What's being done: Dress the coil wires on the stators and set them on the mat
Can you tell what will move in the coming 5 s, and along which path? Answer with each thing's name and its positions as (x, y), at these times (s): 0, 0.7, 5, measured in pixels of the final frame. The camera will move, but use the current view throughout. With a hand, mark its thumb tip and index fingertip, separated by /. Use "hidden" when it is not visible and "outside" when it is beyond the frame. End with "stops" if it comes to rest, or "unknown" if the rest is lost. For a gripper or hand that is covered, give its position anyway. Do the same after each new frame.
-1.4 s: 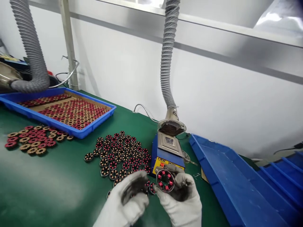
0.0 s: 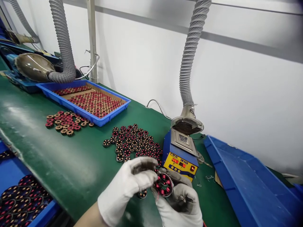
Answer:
round stator with red coils: (163, 185) (151, 193) hidden
left hand: (155, 171)/(156, 162) (153, 178)/(154, 176) (24, 195)/(34, 184)
right hand: (157, 185)/(170, 199) (145, 192)/(159, 184) unknown

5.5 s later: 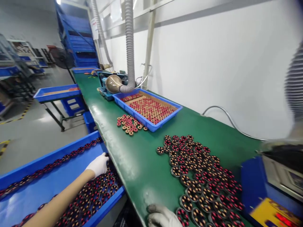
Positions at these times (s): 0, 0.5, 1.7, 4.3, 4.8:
handful of stators: (107, 160) (121, 155) hidden hidden hidden
handful of stators: hidden hidden outside hidden (157, 161)
handful of stators: hidden hidden (83, 181) (189, 211) hidden
left hand: (114, 163)/(113, 160) (123, 162)/(124, 153) outside unknown

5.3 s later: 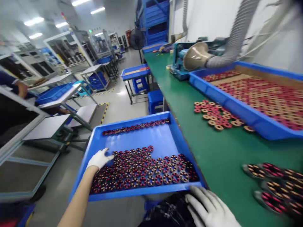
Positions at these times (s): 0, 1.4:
left hand: (115, 154)/(111, 149) (120, 158)/(125, 152)
right hand: (185, 198)/(180, 186) (143, 154)/(138, 150)

